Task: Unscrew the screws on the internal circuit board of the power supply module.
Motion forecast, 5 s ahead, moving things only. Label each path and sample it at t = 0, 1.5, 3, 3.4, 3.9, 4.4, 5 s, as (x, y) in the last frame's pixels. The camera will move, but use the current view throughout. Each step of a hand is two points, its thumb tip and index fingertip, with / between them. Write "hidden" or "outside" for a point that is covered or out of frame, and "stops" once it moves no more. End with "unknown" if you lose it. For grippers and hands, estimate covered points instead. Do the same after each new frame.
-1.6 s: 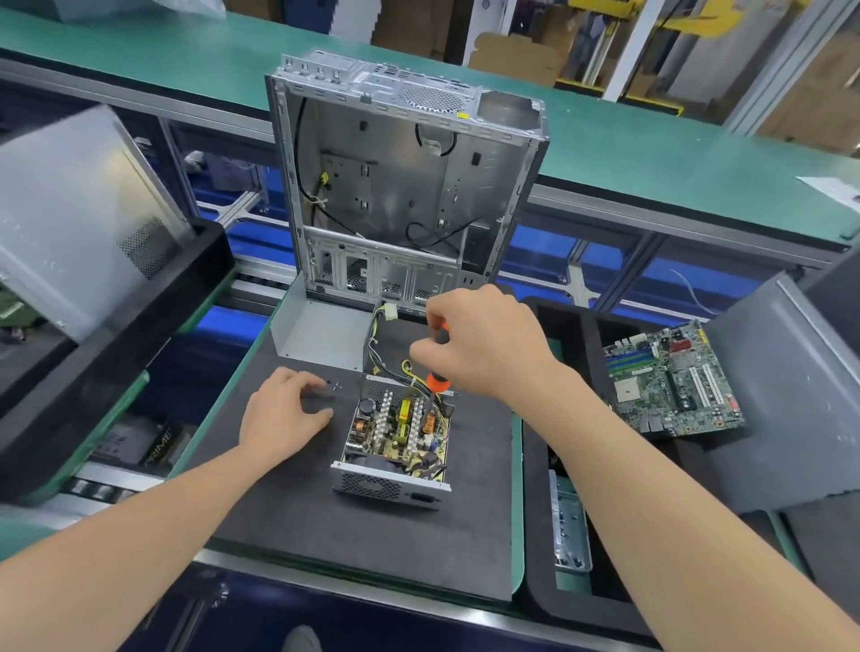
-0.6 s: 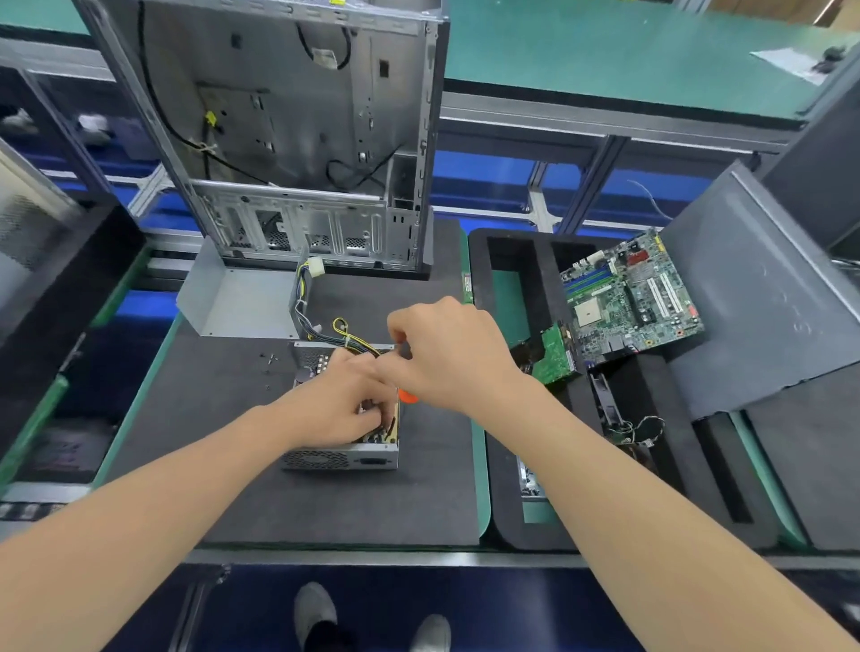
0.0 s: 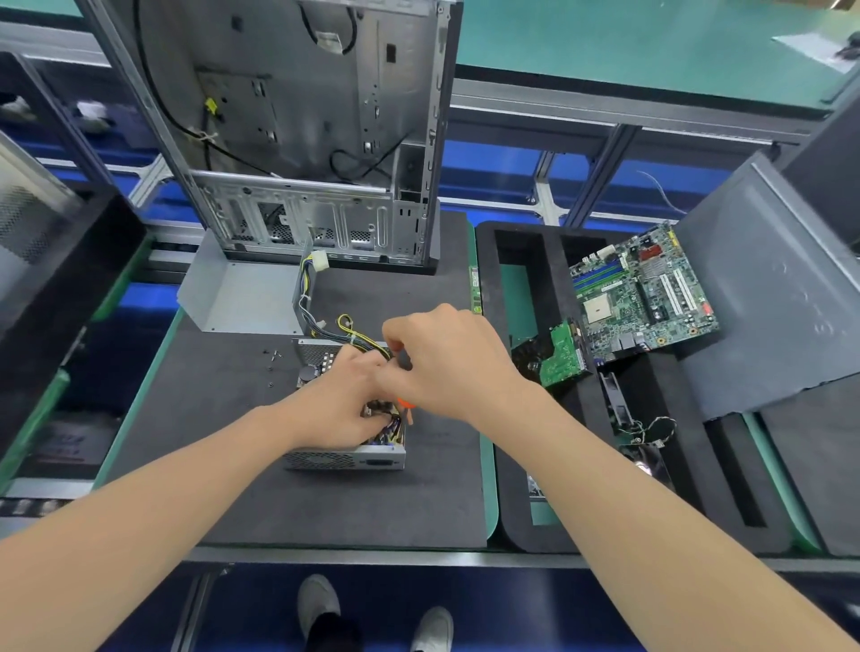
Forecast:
orange and black screwdriver: (404, 402) hidden hidden (398, 370) stops
grey metal power supply module: (349, 419) (330, 425) (333, 421) (337, 419) (331, 420) (341, 416) (332, 419)
left hand: (384, 415)/(409, 419) (405, 403)/(405, 420) (394, 412)/(385, 429) (411, 405)/(394, 418) (400, 404)/(401, 419) (407, 400)/(398, 416) (409, 404)/(384, 426)
right hand: (390, 364)/(409, 358) (395, 356)/(397, 358) (352, 354)/(392, 362) (403, 394)/(396, 388) (367, 340)/(398, 351) (396, 392)/(385, 387) (379, 388)/(384, 378)

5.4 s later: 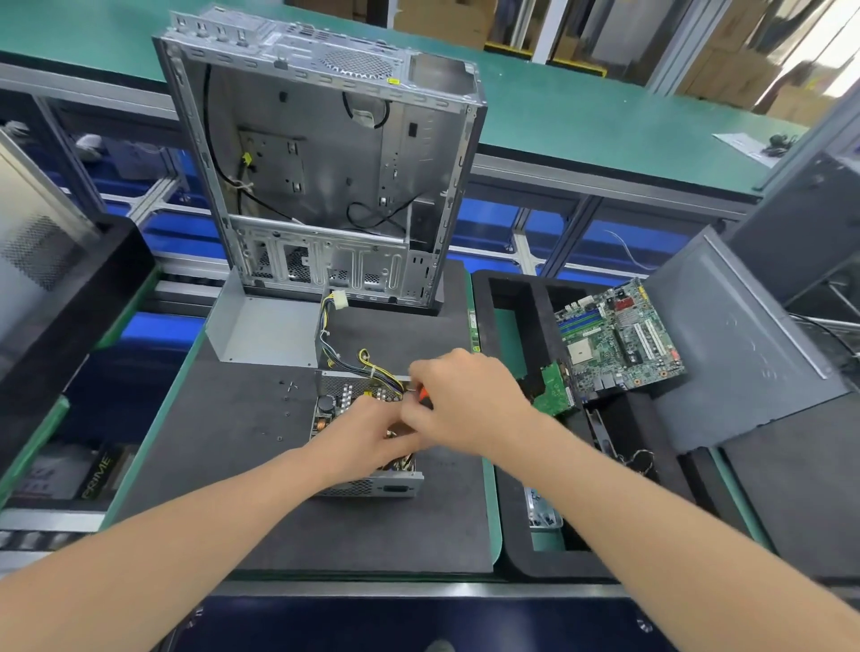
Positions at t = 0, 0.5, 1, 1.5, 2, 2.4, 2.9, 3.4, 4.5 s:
orange and black screwdriver: (422, 395) (421, 411) (425, 413) (430, 415) (427, 399) (437, 398) (462, 375) (463, 365) (403, 364)
grey metal power supply module: (364, 442) (368, 441) (365, 441) (365, 441) (365, 442) (366, 441) (368, 443) (367, 445) (345, 447)
left hand: (431, 433)/(417, 445) (433, 437)/(399, 451) (426, 436)/(415, 458) (435, 436)/(429, 443) (421, 435)/(426, 435) (384, 434)/(431, 427) (425, 446)/(429, 435) (419, 424)/(409, 424) (282, 423)/(278, 414)
right hand: (409, 396)/(431, 396) (417, 421)/(431, 417) (402, 376)/(426, 393) (436, 429)/(419, 416) (414, 405)/(427, 391) (431, 417)/(427, 403) (456, 390)/(454, 378) (454, 378)/(453, 366) (382, 382)/(388, 366)

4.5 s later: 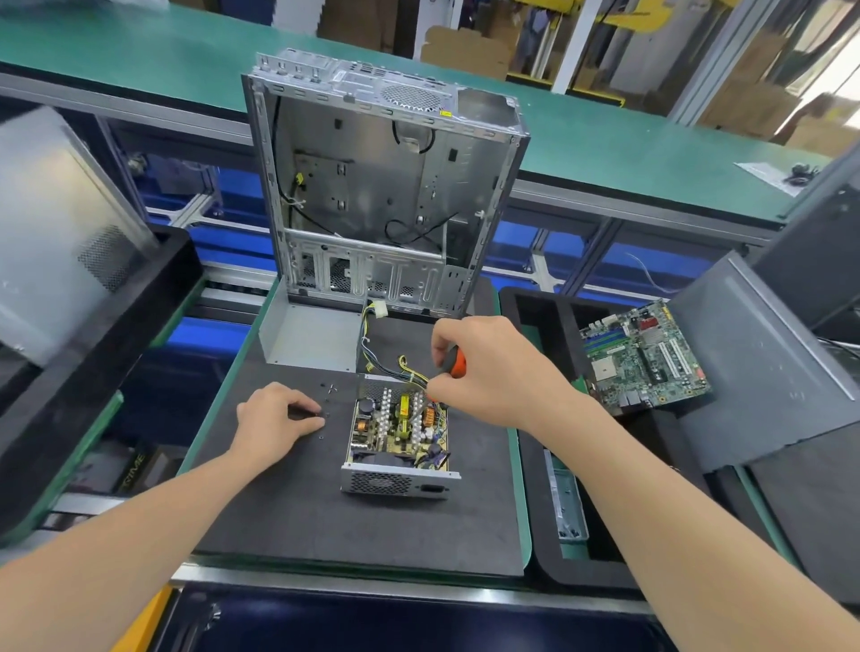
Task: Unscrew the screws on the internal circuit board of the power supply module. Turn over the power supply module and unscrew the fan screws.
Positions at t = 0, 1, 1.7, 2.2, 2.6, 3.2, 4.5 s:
orange and black screwdriver: (453, 366) (431, 426) (466, 389) (464, 400) (467, 401) (482, 342) (463, 300)
grey metal power supply module: (399, 440) (407, 453) (419, 442) (427, 442) (432, 441) (431, 393) (444, 380)
left hand: (324, 423)/(321, 414) (383, 481)/(389, 454) (376, 356)/(382, 366) (431, 349)/(432, 357) (430, 340)/(445, 319) (432, 366)/(442, 338) (399, 330)/(414, 354)
right hand: (434, 381)/(439, 367) (420, 496)/(434, 477) (451, 439)/(462, 445) (452, 453)/(464, 455) (452, 452)/(461, 453) (454, 380)/(455, 386) (464, 299)/(474, 291)

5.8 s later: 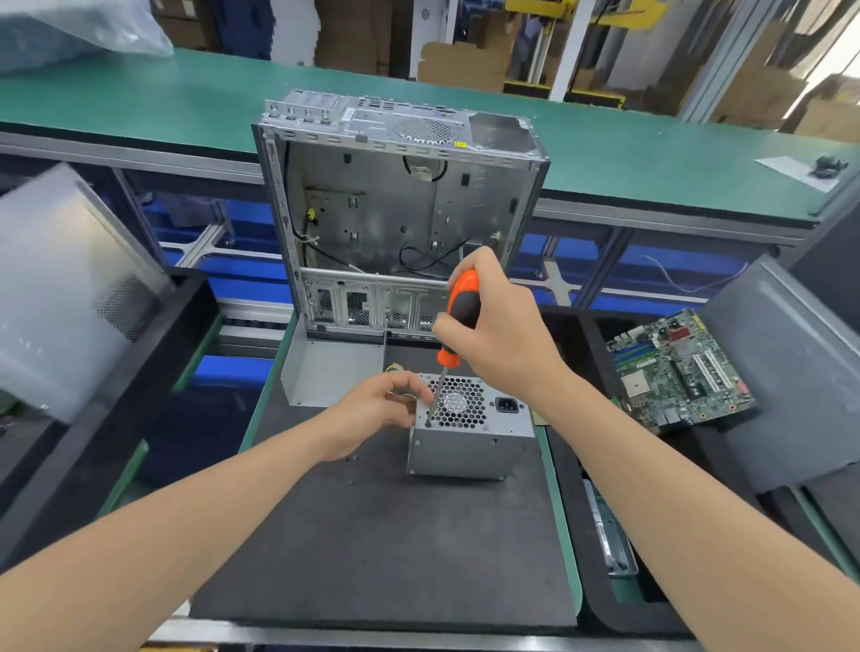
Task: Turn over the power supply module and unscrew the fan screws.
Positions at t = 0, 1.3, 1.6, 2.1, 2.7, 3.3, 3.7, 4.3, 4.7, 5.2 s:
orange and black screwdriver: (456, 332) (457, 338) (453, 337) (459, 337) (458, 336) (445, 341) (437, 350) (440, 355) (432, 375) (434, 355)
left hand: (406, 426)/(430, 406) (402, 437)/(426, 423) (397, 436)/(424, 420) (396, 439)/(426, 422) (398, 438)/(426, 421) (408, 429)/(437, 418) (442, 423)/(444, 420) (438, 429)/(445, 421) (438, 427)/(441, 425) (437, 427)/(444, 419)
right hand: (442, 319)/(457, 290) (438, 323)/(456, 293) (434, 324)/(452, 293) (442, 320)/(460, 292) (442, 321)/(460, 293) (423, 335)/(446, 306) (403, 293)/(461, 298) (453, 358)/(435, 348) (400, 320)/(443, 316) (444, 363)/(431, 356)

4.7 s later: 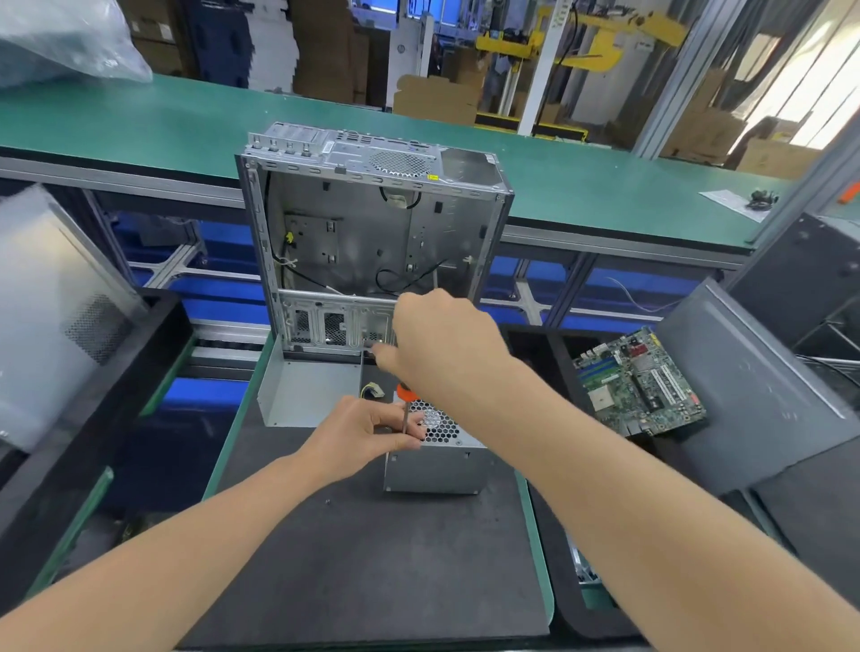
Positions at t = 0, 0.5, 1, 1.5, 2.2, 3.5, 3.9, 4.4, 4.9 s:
orange and black screwdriver: (406, 391) (408, 373) (409, 375) (421, 381) (414, 371) (408, 365) (411, 363) (414, 364) (410, 377)
right hand: (376, 340)/(416, 336) (418, 379)/(405, 373) (401, 372)/(402, 362) (384, 323)/(442, 321) (424, 369)/(402, 360) (391, 339)/(404, 333) (396, 356)/(399, 337) (414, 361)/(404, 358) (378, 328)/(416, 319)

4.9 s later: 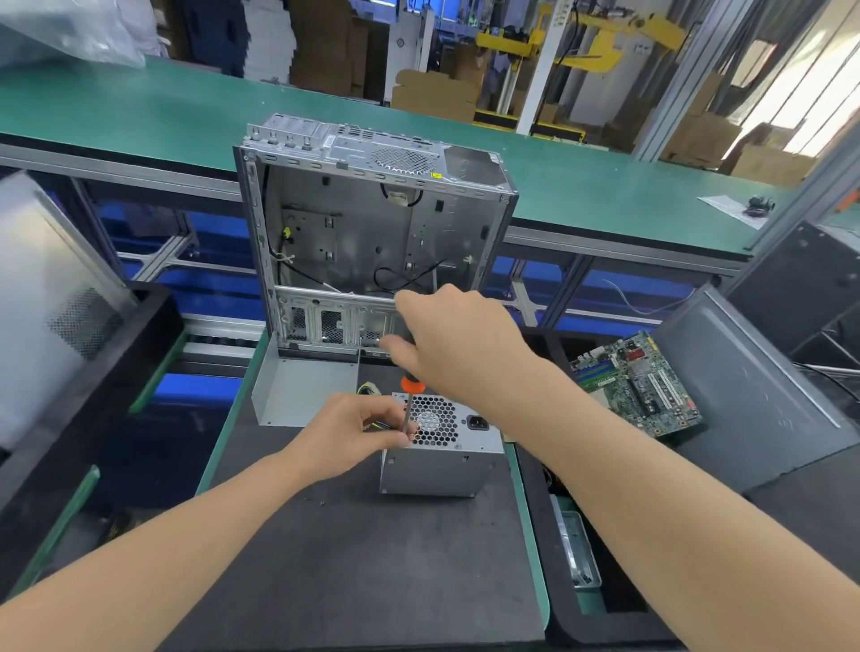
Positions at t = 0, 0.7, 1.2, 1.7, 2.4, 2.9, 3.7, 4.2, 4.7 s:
orange and black screwdriver: (413, 382) (409, 384) (413, 364) (420, 365) (417, 363) (419, 368) (405, 366) (413, 380) (416, 366)
left hand: (407, 436)/(412, 432) (401, 422)/(413, 425) (408, 445)/(399, 444) (394, 445)/(399, 441) (412, 443)/(407, 441) (409, 443)/(409, 439) (407, 441)/(407, 439) (406, 443)/(399, 439) (407, 438)/(394, 438)
right hand: (381, 330)/(421, 322) (360, 335)/(412, 328) (407, 363)/(400, 343) (411, 357)/(414, 338) (402, 368)/(397, 347) (418, 357)/(415, 342) (413, 370)/(387, 345) (398, 342)/(407, 330) (402, 353)/(410, 335)

